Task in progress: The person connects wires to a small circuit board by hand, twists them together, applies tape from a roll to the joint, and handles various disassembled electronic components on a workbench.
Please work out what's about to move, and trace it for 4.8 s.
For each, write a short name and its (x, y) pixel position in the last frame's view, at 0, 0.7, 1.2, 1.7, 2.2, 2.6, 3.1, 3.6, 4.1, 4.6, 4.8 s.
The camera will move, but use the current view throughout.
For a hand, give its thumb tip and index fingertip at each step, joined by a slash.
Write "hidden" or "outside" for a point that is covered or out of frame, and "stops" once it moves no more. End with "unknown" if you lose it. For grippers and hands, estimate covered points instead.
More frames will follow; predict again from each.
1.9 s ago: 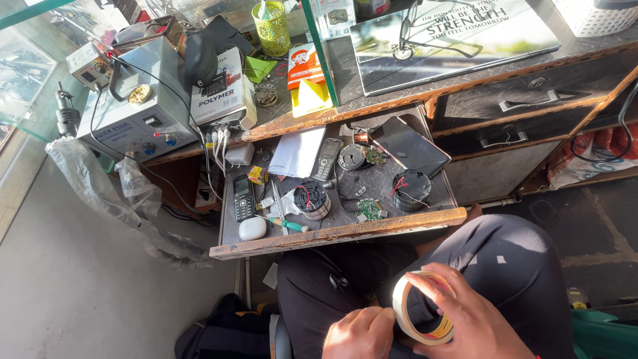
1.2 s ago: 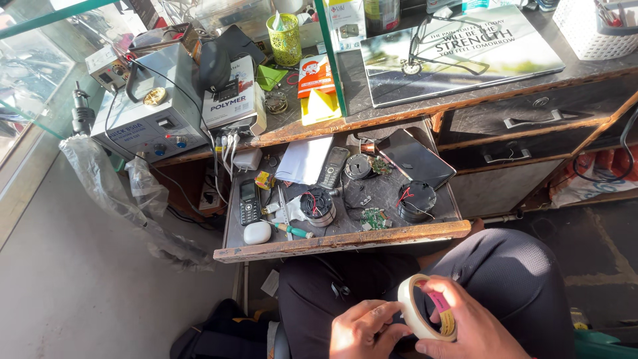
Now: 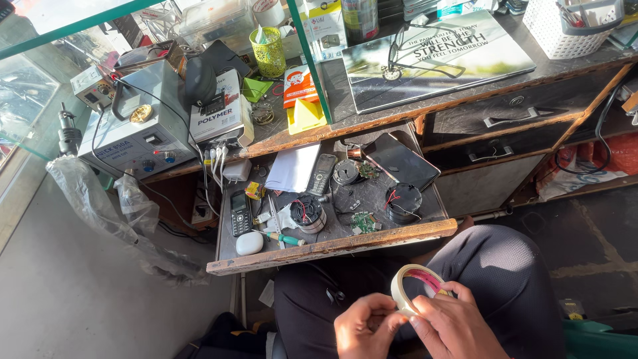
roll of masking tape: (420, 291) (411, 306) (479, 134) (494, 52) stops
small piece of masking tape: hidden hidden (360, 304) (366, 246) (372, 180) (380, 195) (388, 194) (389, 193) (391, 195) (387, 188) (387, 188)
left hand: (406, 315)/(391, 300) (417, 329)/(414, 327) (354, 302)/(353, 304) unknown
right hand: (414, 318)/(416, 306) (423, 316)/(422, 322) (473, 165)/(475, 159) (462, 98)/(468, 89) (397, 193)/(394, 183) (398, 197)/(395, 187) (395, 199)/(391, 194) (401, 199)/(394, 192) (396, 200)/(391, 193) (397, 198)/(394, 191) (397, 195)/(393, 187)

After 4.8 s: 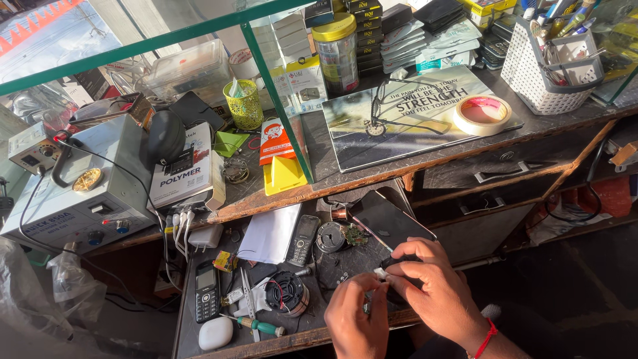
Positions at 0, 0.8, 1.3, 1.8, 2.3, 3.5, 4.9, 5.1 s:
small piece of masking tape: (380, 273) (388, 269) (383, 272) (391, 277) (393, 275) (393, 281) (385, 276) (385, 275)
left hand: (381, 282)/(371, 279) (384, 281)/(383, 275) (386, 282)/(376, 276) (389, 284)/(382, 276) (391, 281)/(375, 275) (388, 278)/(385, 279) stops
right hand: (392, 281)/(386, 269) (391, 281)/(395, 278) (394, 279)/(391, 267) (401, 280)/(398, 276) (400, 281)/(396, 272) (401, 273)/(394, 268) (391, 281)/(386, 273) (387, 280)/(389, 272)

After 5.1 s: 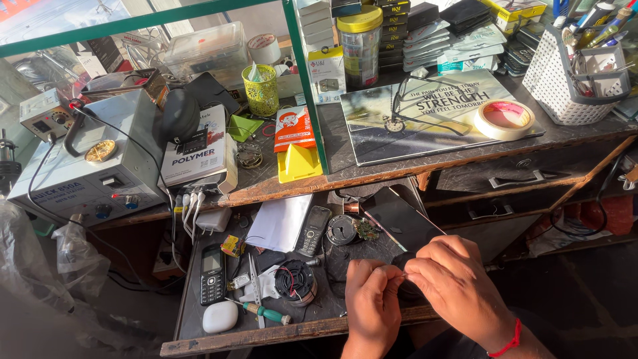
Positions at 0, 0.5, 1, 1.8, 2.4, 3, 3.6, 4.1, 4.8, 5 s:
small piece of masking tape: (404, 273) (404, 272) (389, 277) (395, 271) (408, 268) (405, 269) (403, 270) (393, 264) (394, 273) (391, 272)
thin red wire: hidden hidden hidden hidden (401, 269) (396, 272) (385, 275) (392, 284) (390, 293) (387, 276)
left hand: (401, 277)/(399, 276) (397, 272)/(394, 272) (378, 277)/(374, 275) (388, 278)/(379, 277) (398, 278)/(395, 270) (401, 278)/(389, 273) (400, 279)/(396, 272) (394, 277)/(390, 276) (389, 278)/(387, 282) (392, 275)/(387, 282)
right hand: (407, 278)/(409, 270) (408, 276)/(407, 264) (397, 278)/(394, 274) (402, 269)/(400, 267) (411, 268)/(408, 268) (411, 265)/(407, 270) (409, 267)/(405, 270) (401, 280)/(400, 273) (400, 274)/(393, 260) (398, 273)/(393, 269)

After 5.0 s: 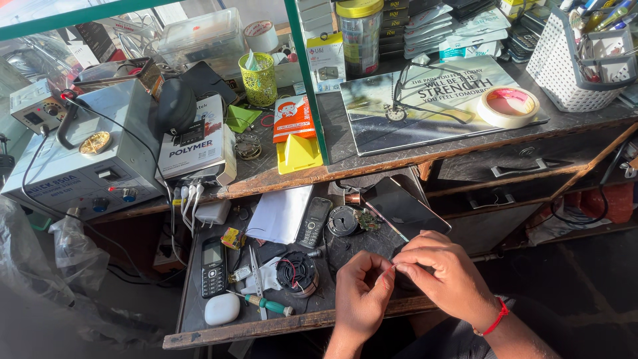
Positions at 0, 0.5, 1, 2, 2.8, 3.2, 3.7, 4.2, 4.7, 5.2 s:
small piece of masking tape: (394, 264) (397, 267) (406, 271) hidden (373, 273) (373, 273) (374, 272) (375, 271) (375, 271) hidden
thin red wire: (390, 268) (385, 271) (387, 275) hidden (368, 276) (369, 276) (369, 274) (370, 274) hidden hidden
left hand: (396, 267)/(390, 274) (393, 269)/(391, 261) (399, 273)/(399, 270) (385, 269)/(384, 265) (363, 270)/(360, 274) (362, 266)/(361, 272) (361, 265)/(360, 270) (362, 265)/(361, 270) (364, 268)/(362, 271) (367, 268)/(365, 271)
right hand: (401, 265)/(396, 261) (403, 265)/(400, 269) (409, 270)/(413, 274) (402, 269)/(403, 264) (377, 280)/(374, 265) (377, 278)/(374, 264) (377, 279)/(374, 262) (380, 275)/(380, 267) (378, 275)/(380, 265) (384, 271)/(382, 268)

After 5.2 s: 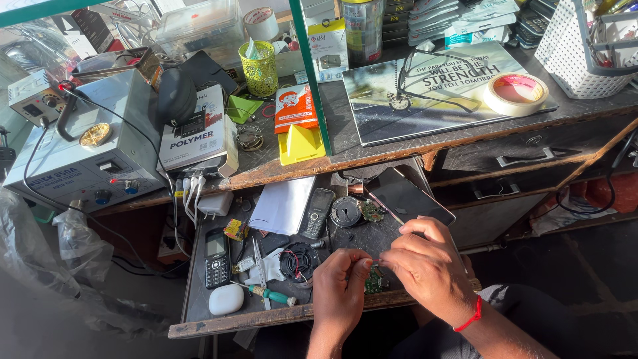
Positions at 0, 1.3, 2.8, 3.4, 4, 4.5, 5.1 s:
thin dark wire strand: hidden hidden hidden hidden (386, 298) (390, 295) (393, 284)
left hand: (369, 258)/(368, 261) (363, 254)/(362, 250) (260, 302)/(244, 288) (313, 296)/(310, 286) (341, 288)/(340, 289) (374, 289)/(373, 289) (377, 295)/(364, 267)
right hand: (387, 260)/(385, 258) (429, 254)/(422, 239) (447, 250)/(441, 244) (464, 260)/(463, 252) (412, 290)/(413, 280) (403, 307)/(401, 319) (409, 299)/(406, 312)

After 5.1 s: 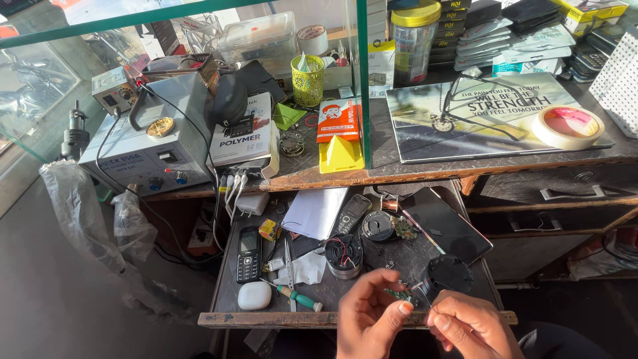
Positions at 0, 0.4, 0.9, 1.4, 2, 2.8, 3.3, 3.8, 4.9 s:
thin dark wire strand: (424, 298) (420, 311) (420, 318) (420, 325) (428, 323) (451, 325) (439, 322) hidden (450, 320)
left hand: (408, 305)/(396, 276) (415, 312)/(416, 305) (401, 334)/(408, 322) (409, 327)/(412, 323) (420, 333)/(418, 333) (422, 325)/(429, 336) (429, 331)/(430, 334) (425, 335)/(424, 334) (427, 323)/(428, 328)
right hand: (438, 316)/(433, 329) (424, 335)/(412, 322) (416, 351)/(420, 328) (430, 329)/(427, 314) (443, 326)/(444, 323) (521, 280)/(513, 285) (450, 337)/(454, 317) (439, 320)/(446, 321) (478, 313)/(484, 324)

